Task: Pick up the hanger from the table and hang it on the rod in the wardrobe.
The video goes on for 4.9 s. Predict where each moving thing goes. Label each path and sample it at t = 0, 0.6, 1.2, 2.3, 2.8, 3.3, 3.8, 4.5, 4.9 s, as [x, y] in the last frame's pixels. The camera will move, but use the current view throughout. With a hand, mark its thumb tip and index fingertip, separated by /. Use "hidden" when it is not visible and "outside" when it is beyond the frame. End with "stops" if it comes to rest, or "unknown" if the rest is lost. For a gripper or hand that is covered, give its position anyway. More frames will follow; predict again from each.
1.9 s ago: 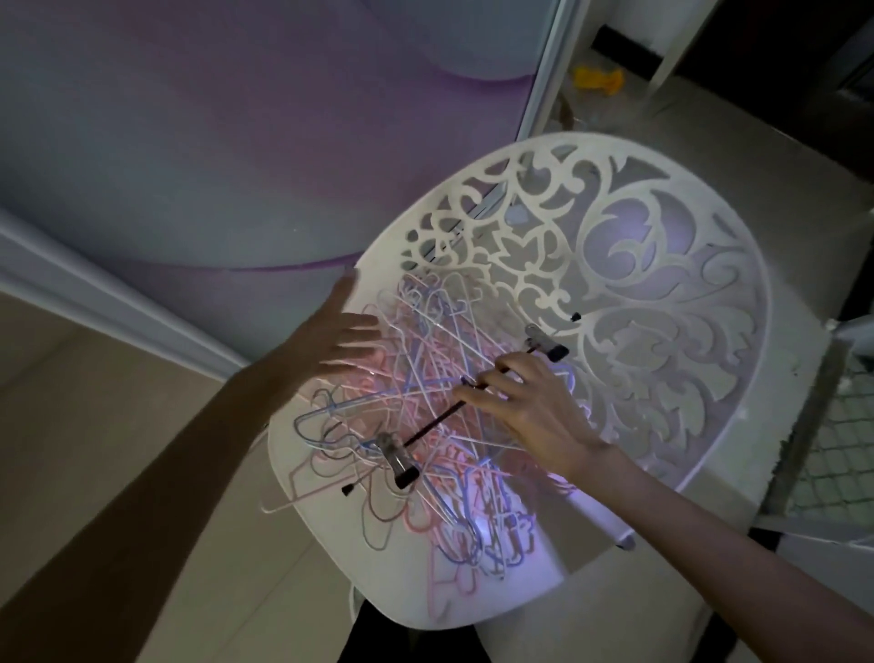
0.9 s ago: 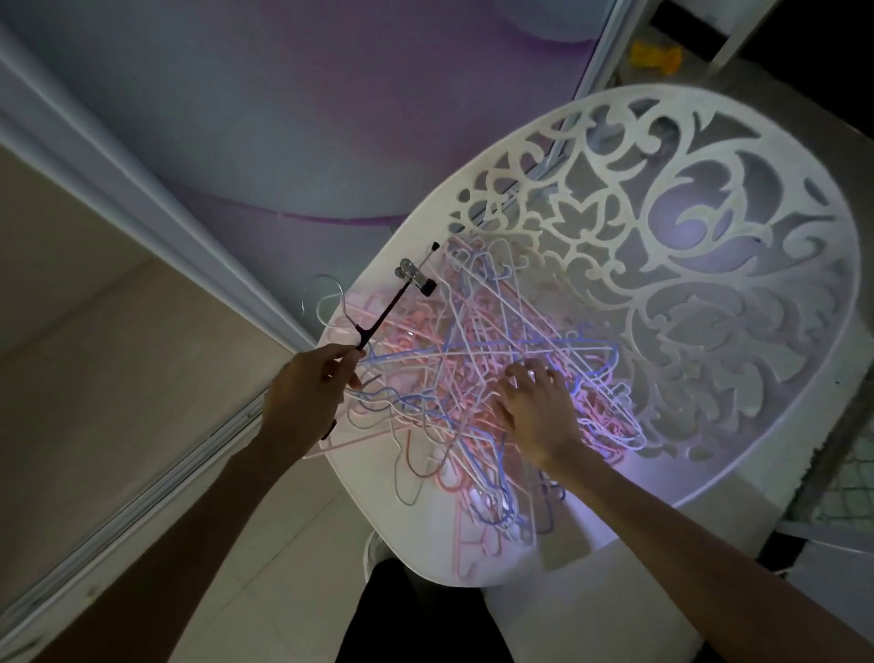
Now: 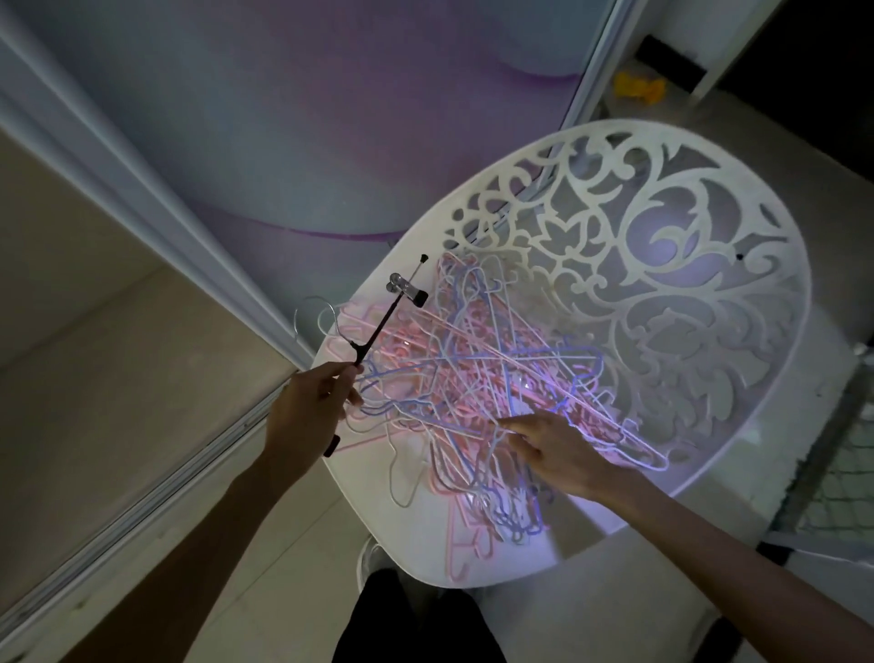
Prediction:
black clip hanger: [361, 355] [325, 332] [106, 382] hidden hidden hidden hidden hidden hidden
white wire hanger: [533, 390] [598, 364] [524, 619] hidden hidden hidden hidden hidden hidden
pink wire hanger: [526, 385] [586, 362] [465, 442] hidden hidden hidden hidden hidden hidden
left hand: [347, 366]/[366, 370] [310, 346]/[328, 351] [43, 419]/outside unknown
right hand: [509, 429]/[488, 413] [562, 363]/[555, 388] [393, 343]/[341, 383] unknown

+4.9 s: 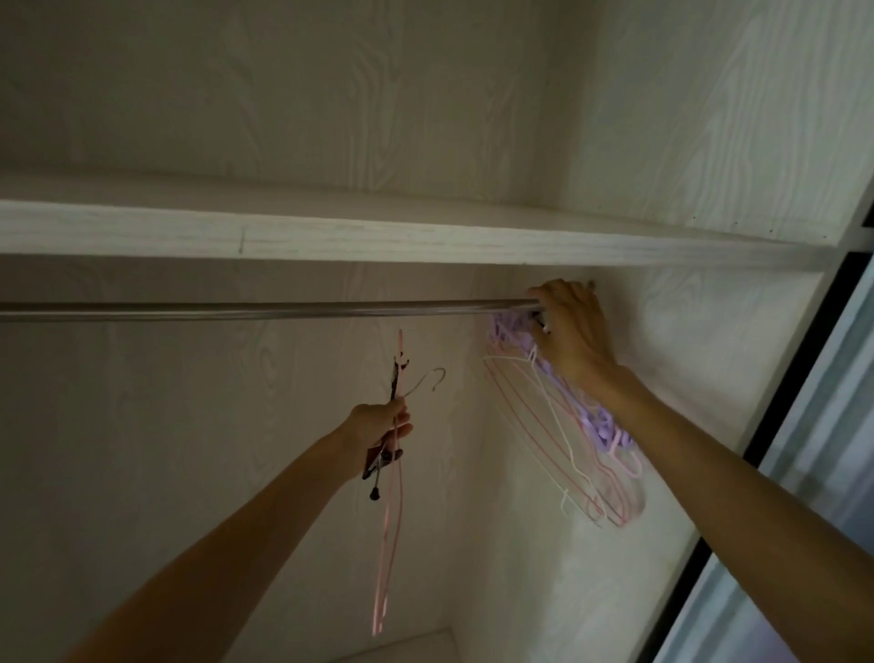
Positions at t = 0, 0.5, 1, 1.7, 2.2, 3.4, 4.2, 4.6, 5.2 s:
black clip hanger: [386, 427] [397, 470] [459, 460] [489, 346] [468, 363] [529, 379] stops
pink wire hanger: [392, 485] [364, 539] [336, 546] [338, 507] [327, 497] [349, 493] [458, 456] [505, 409] [452, 417]
left hand: [406, 400]/[409, 414] [393, 447]/[409, 476] [358, 468]/[364, 494] [342, 431]/[344, 449] [325, 420]/[329, 438] [390, 407]/[391, 422] [425, 366]/[431, 351] [392, 362]/[386, 289] [403, 380]/[388, 290]
right hand: [534, 328]/[531, 304] [432, 456]/[420, 457] [475, 440]/[467, 451] [502, 345]/[492, 349] [470, 356]/[468, 367] [541, 330]/[533, 298] [480, 372]/[468, 387] [484, 334]/[482, 345] [475, 326]/[482, 291]

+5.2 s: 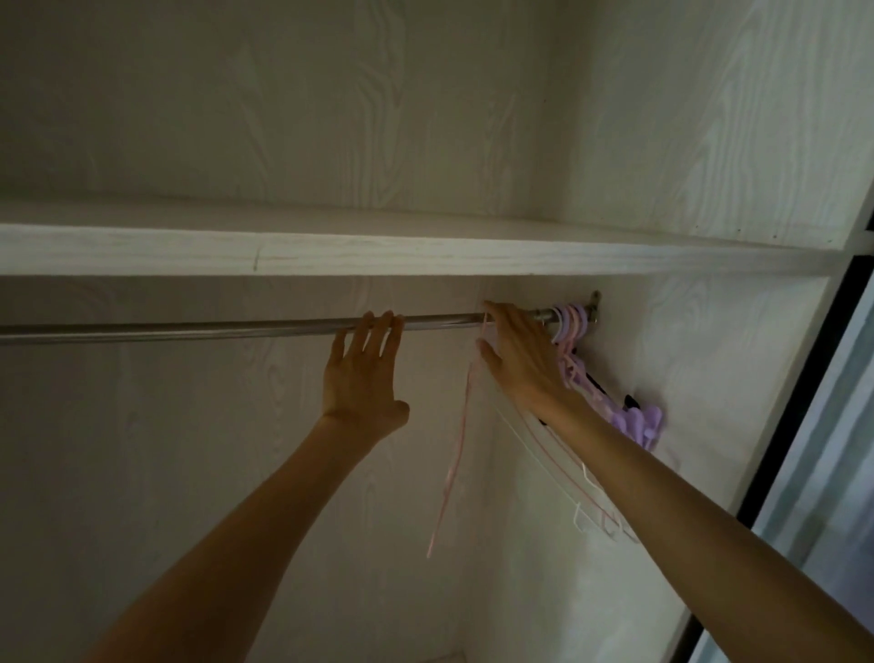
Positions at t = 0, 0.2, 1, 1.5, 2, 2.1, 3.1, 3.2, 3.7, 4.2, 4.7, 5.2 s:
pink wire hanger: [462, 431] [469, 420] [538, 418] stops
left hand: [412, 393]/[396, 304] [409, 396]/[395, 305] [410, 405]/[398, 326] outside outside outside outside outside outside outside outside outside
right hand: [482, 338]/[488, 304] [497, 339]/[493, 312] [560, 379]/[547, 364] outside unknown

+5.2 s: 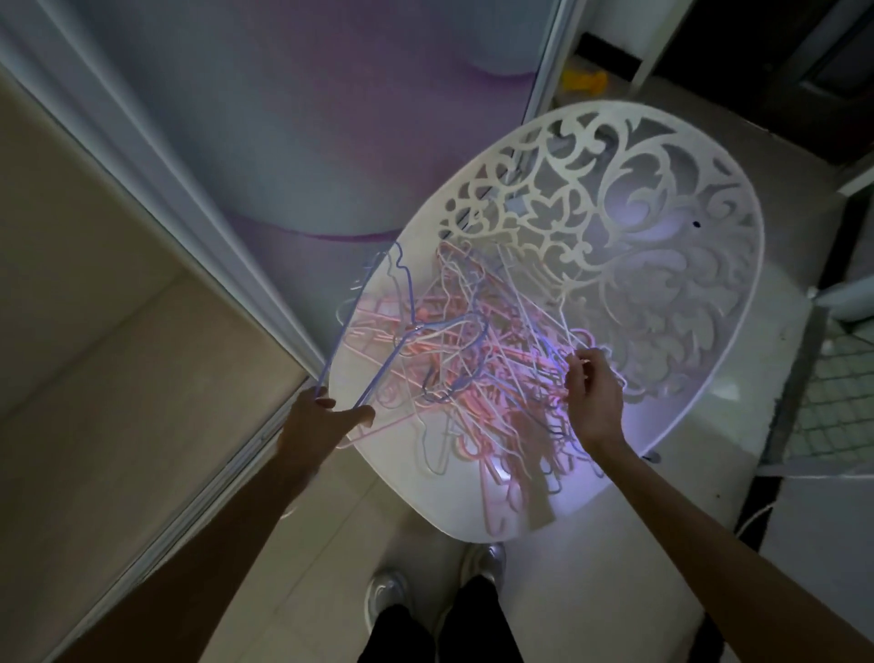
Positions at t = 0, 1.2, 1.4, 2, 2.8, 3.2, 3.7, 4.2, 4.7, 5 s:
white wire hanger: [560, 349] [638, 287] [669, 269] hidden hidden hidden hidden hidden hidden hidden
white wire hanger: [355, 369] [390, 410] [364, 417] hidden hidden hidden hidden hidden hidden hidden
blue wire hanger: [366, 358] [403, 395] [375, 401] hidden hidden hidden hidden hidden hidden hidden
blue wire hanger: [526, 355] [534, 443] [534, 443] [534, 443] hidden hidden hidden hidden hidden hidden
left hand: [379, 418]/[341, 395] [434, 445]/[415, 432] [413, 457]/[392, 440] unknown
right hand: [574, 356]/[570, 364] [684, 294]/[675, 299] [700, 282]/[683, 292] [96, 415]/outside unknown

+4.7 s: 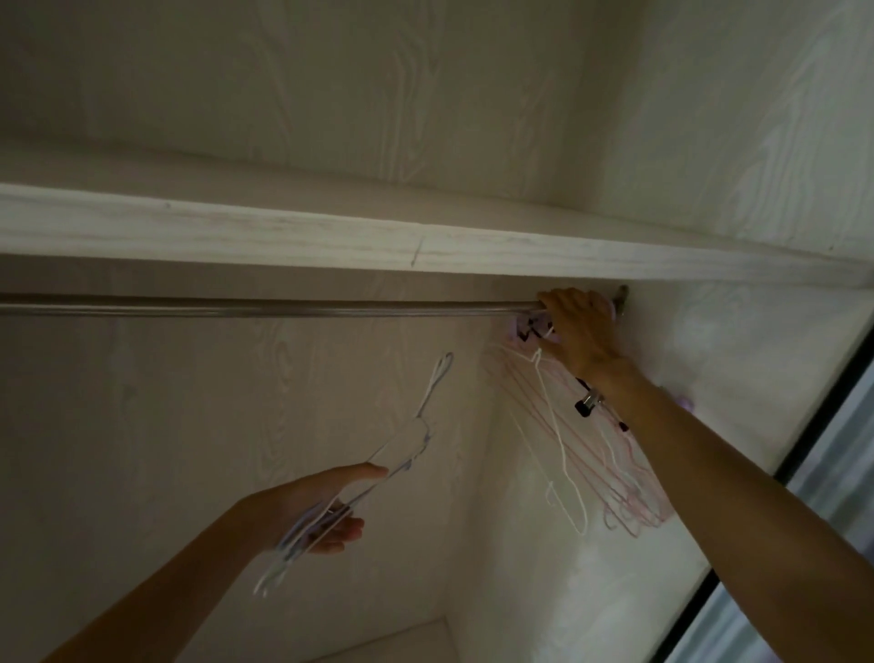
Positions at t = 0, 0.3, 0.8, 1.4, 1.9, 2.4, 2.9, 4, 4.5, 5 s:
white wire hanger: [546, 417] [563, 426] stops
white wire hanger: [362, 478] [358, 508] [410, 662] [455, 662] [418, 637] [474, 642] [553, 442] [470, 410] [554, 419] [561, 429]
blue wire hanger: [366, 478] [371, 491] [399, 587] [352, 605] [281, 549] [261, 596] [304, 506] [328, 499] [351, 489] [381, 494]
left hand: [393, 478]/[365, 525] [394, 498]/[380, 530] [425, 599]/[356, 566] [325, 517]/[338, 526] [295, 489]/[312, 494] [314, 523]/[321, 534] [346, 429]/[361, 432] [367, 413]/[373, 420] [394, 412]/[398, 418] [421, 453]/[434, 466]
right hand: [540, 338]/[544, 293] [449, 409]/[459, 418] [419, 505]/[403, 520] [449, 567]/[429, 549] [429, 534]/[421, 531] [488, 516]/[481, 529] [540, 351]/[538, 343] [473, 322]/[489, 296] [534, 319]/[533, 292] [445, 484]/[442, 442]

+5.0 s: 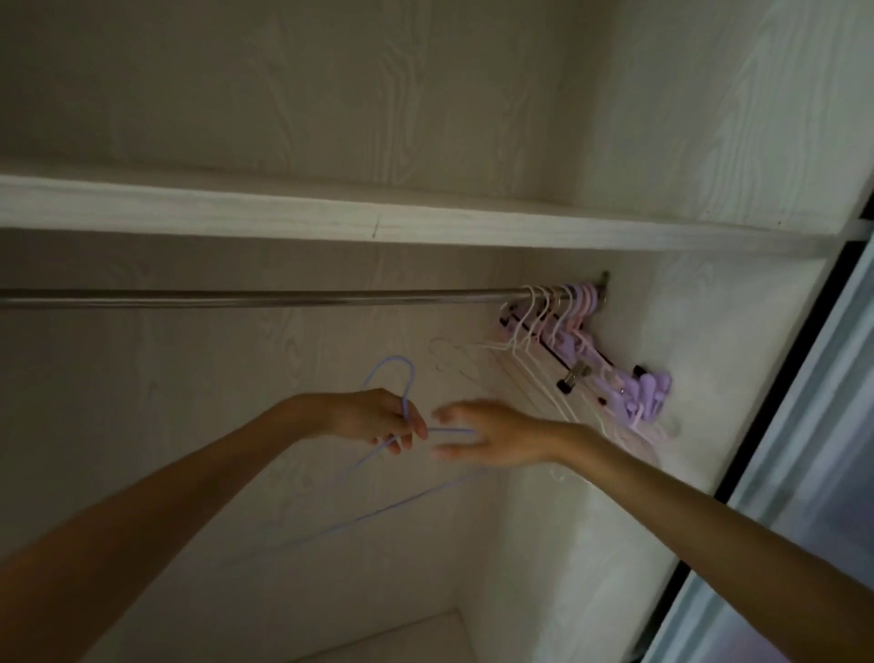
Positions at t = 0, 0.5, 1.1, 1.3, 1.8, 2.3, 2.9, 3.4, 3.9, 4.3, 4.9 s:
white wire hanger: [516, 383] [516, 383] [516, 383] [516, 383] [516, 383] [549, 391] [551, 394] hidden hidden hidden hidden
blue wire hanger: [382, 472] [528, 443] [480, 405] [491, 411] [467, 406] [528, 397] [526, 392] [526, 392] hidden hidden hidden
left hand: [412, 424]/[425, 436] [399, 322]/[411, 282] [380, 316]/[405, 274] [381, 313]/[405, 273] [382, 314]/[404, 271] [382, 316]/[404, 274] [402, 352]/[411, 296] outside outside outside outside
right hand: [433, 449]/[433, 416] [524, 395]/[534, 422] [482, 367]/[485, 383] [483, 369]/[487, 377] [457, 316]/[456, 284] [529, 322]/[531, 289] [553, 356]/[556, 336] outside outside outside outside

